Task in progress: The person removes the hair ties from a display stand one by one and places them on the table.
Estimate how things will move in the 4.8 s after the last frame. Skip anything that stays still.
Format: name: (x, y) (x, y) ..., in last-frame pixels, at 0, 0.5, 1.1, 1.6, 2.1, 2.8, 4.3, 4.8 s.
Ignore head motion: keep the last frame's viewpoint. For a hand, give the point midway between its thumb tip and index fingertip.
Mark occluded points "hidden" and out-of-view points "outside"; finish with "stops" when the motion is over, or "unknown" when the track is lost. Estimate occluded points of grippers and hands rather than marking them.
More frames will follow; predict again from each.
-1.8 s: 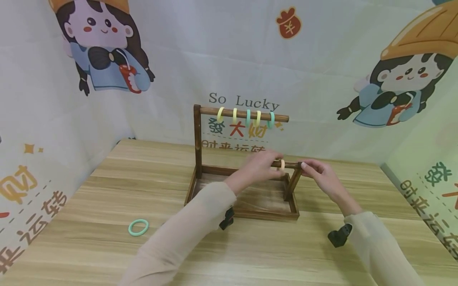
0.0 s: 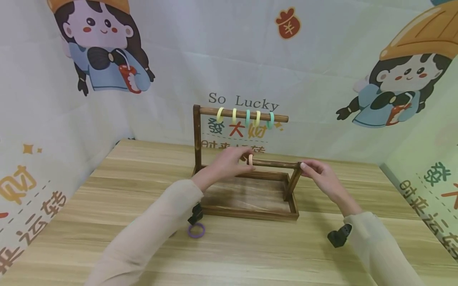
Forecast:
peach hair tie: (250, 160) (240, 163) (237, 175) (235, 198) (229, 218) (226, 233) stops
left hand: (247, 161) (238, 164) (234, 176) (232, 197) (227, 215) (223, 230) (194, 183) (190, 189)
right hand: (289, 162) (289, 162) (289, 162) (289, 162) (289, 162) (289, 162) (289, 161) (290, 152)

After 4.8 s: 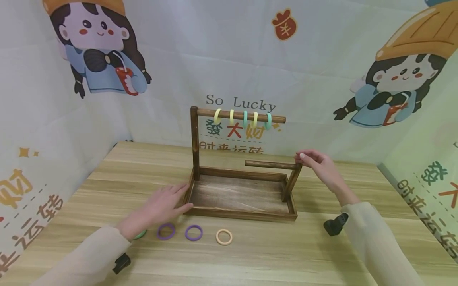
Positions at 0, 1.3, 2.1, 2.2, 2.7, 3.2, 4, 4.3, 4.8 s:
mint green hair tie: (269, 121) (269, 121) (271, 120) (272, 120) (280, 120) (300, 124) (313, 148) (313, 158) (299, 188)
right hand: (288, 153) (259, 120) (258, 121) (260, 121) (267, 121) (284, 123) (299, 146) (299, 155) (287, 183)

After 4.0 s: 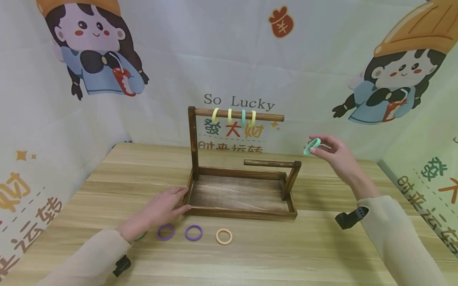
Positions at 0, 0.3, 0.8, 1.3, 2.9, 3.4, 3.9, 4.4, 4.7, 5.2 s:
mint green hair tie: (312, 146) (312, 156) (298, 187) (279, 214) (258, 235) (256, 236) stops
right hand: (298, 144) (298, 154) (286, 181) (269, 207) (248, 229) (250, 228) (258, 202) (272, 151) (272, 127) (259, 114)

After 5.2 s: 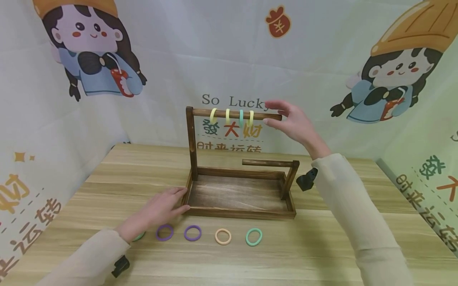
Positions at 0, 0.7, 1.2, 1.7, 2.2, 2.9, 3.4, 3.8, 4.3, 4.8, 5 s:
yellow hair tie: (251, 118) (251, 118) (252, 118) (258, 118) (268, 118) (286, 121) (300, 129) (310, 144) (305, 167) (296, 195) (291, 206)
right hand: (256, 114) (244, 118) (242, 119) (248, 119) (256, 120) (274, 121) (288, 129) (298, 142) (294, 164) (286, 191) (281, 201)

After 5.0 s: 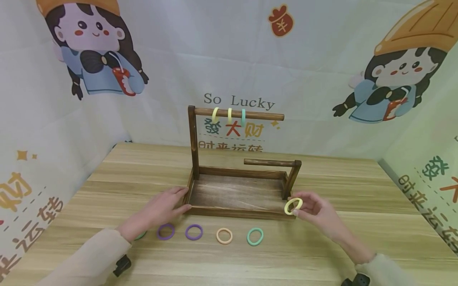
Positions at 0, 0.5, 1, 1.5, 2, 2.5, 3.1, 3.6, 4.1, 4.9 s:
yellow hair tie: (293, 206) (284, 222) (282, 232) stops
right hand: (283, 200) (275, 215) (271, 224) (272, 224) (282, 192) (280, 148) (264, 121) (246, 112) (238, 112) (232, 118)

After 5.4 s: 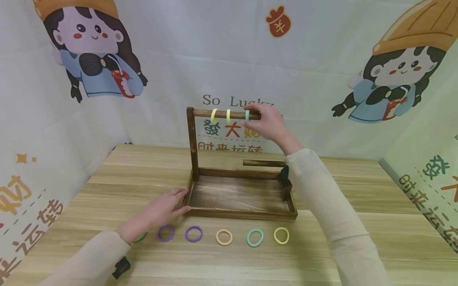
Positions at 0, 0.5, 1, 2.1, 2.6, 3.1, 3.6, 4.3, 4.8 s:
mint green hair tie: (247, 117) (259, 116) (273, 116) (299, 122) (310, 131) (317, 152) (319, 176) (313, 211) (307, 228)
right hand: (236, 119) (247, 117) (260, 117) (283, 122) (294, 129) (301, 149) (304, 171) (299, 202) (292, 217)

